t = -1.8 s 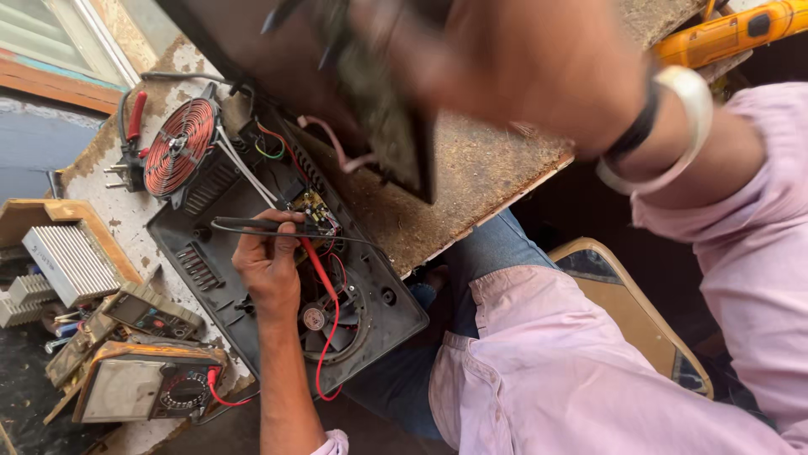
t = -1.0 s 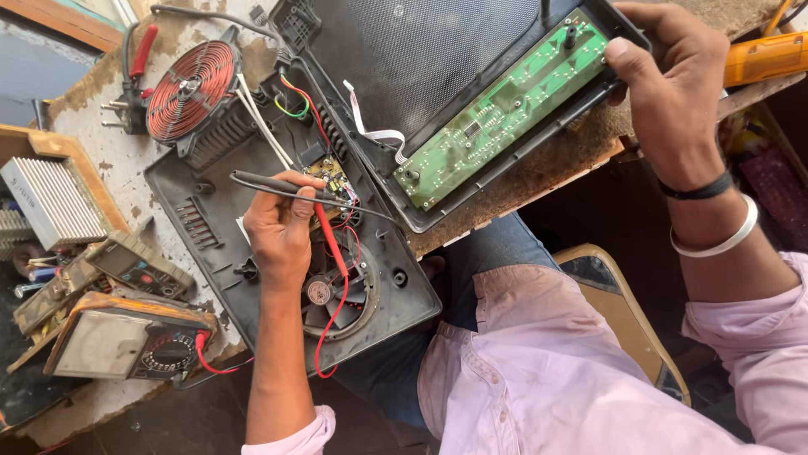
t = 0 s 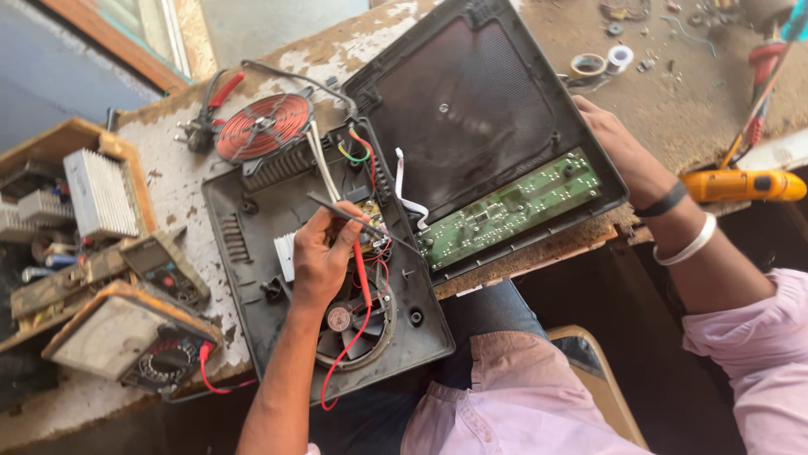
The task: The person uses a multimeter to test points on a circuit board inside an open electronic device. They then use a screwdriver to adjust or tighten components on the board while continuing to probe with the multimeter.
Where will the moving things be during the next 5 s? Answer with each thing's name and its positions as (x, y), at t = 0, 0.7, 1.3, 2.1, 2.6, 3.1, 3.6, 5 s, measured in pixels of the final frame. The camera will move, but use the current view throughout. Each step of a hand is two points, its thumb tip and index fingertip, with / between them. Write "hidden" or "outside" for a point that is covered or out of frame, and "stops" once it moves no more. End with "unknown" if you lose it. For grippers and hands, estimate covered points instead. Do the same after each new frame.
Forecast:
black cooktop cover with green circuit board: (477, 139) (473, 143) (474, 144) (462, 163) stops
red multimeter probe: (360, 265) (356, 271) (356, 277) (357, 281) (356, 279) (354, 294) (344, 293) (352, 279)
orange tweezers: hidden hidden hidden (598, 130) (469, 190) (332, 267) (349, 256) (338, 253)
right hand: (555, 146)/(540, 124) (573, 162)/(564, 151) (563, 128)/(559, 124) (589, 114)/(585, 114) (468, 188)/(459, 183) (355, 238)/(338, 240) (374, 249)/(356, 231) (338, 247)/(330, 243)

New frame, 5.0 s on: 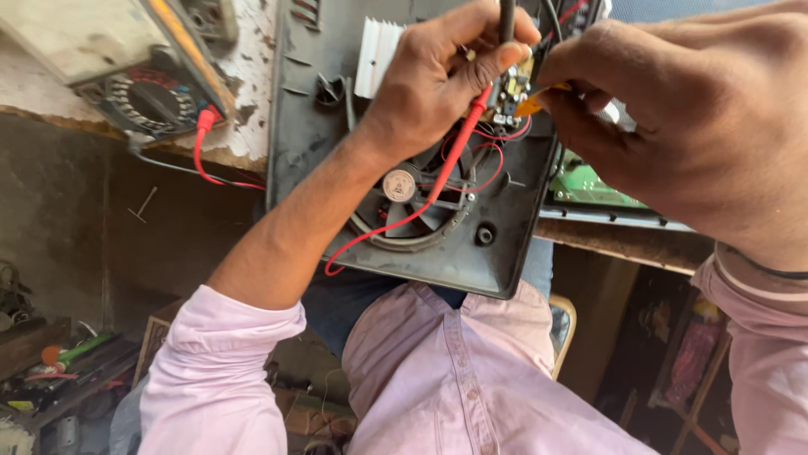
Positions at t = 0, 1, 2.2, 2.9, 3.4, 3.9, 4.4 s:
orange tweezers: (537, 101) (537, 97) (546, 73) (550, 71) (543, 75) (536, 95) (529, 114)
right hand: (538, 90)/(547, 74) (544, 102)/(556, 73) (549, 89)/(537, 57) (549, 85)/(546, 61) (545, 91)/(539, 65) (532, 104)/(544, 87) (532, 127)/(547, 101)

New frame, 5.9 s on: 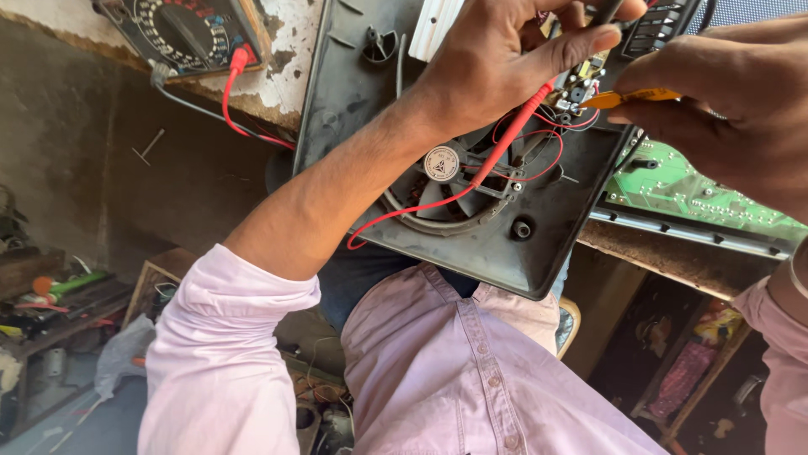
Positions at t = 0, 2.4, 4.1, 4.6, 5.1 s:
orange tweezers: (634, 97) (672, 65) (628, 89) (600, 97) (605, 93)
right hand: (613, 113)/(615, 86) (662, 84)/(641, 76) (614, 99)/(612, 81) (609, 99)/(600, 91) (619, 103)/(603, 94)

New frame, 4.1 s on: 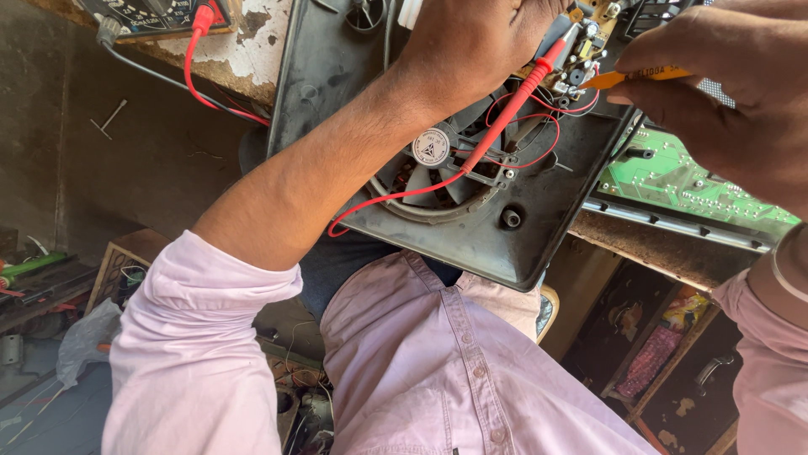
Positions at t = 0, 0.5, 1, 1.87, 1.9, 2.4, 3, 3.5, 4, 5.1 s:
red multimeter probe: hidden (515, 105) (512, 103) (523, 97) (524, 97) (522, 101) (560, 110) (337, 63) (383, 15) (421, 29)
orange tweezers: (638, 77) (609, 86) (613, 81) (621, 72) (622, 71) (653, 68) (664, 74) (660, 68) (659, 69) (671, 66)
right hand: (621, 88)/(621, 68) (618, 87)/(608, 78) (626, 92)/(610, 82) (639, 71)/(631, 63) (639, 71)/(632, 61) (630, 73)/(622, 62) (634, 74)/(621, 63) (641, 75)/(623, 64) (636, 75)/(620, 63) (643, 75)/(633, 60)

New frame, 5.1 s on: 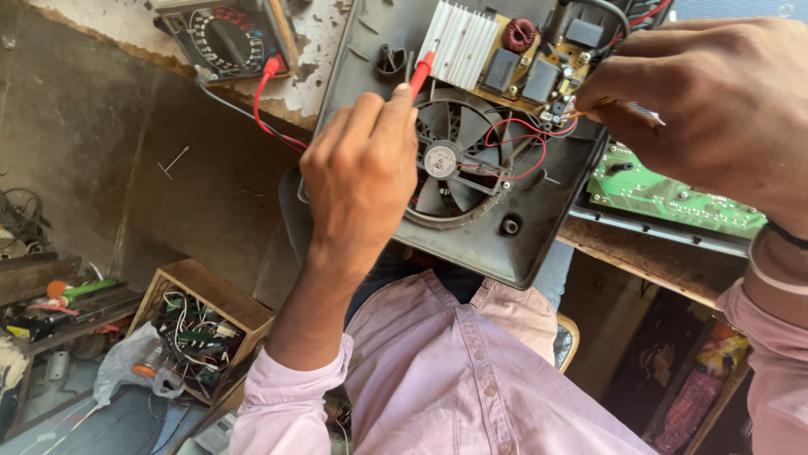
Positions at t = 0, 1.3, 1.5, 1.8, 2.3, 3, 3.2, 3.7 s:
red multimeter probe: (418, 78) hidden hidden hidden hidden (430, 28) hidden hidden
orange tweezers: (611, 105) (607, 118) hidden hidden hidden hidden hidden (577, 116)
left hand: (411, 114)/(405, 87) (421, 49)/(409, 60) (439, 52)/(429, 64) (607, 162)/(616, 144) (610, 114)/(625, 64) (501, 27)/outside (482, 49)/outside (474, 54)/(523, 32)
right hand: (591, 112)/(583, 101) (586, 121)/(566, 109) (598, 134)/(600, 116) (549, 159)/(564, 152) (584, 181)/(595, 177) (583, 100)/(546, 80) (557, 113)/(552, 87) (559, 122)/(544, 111)

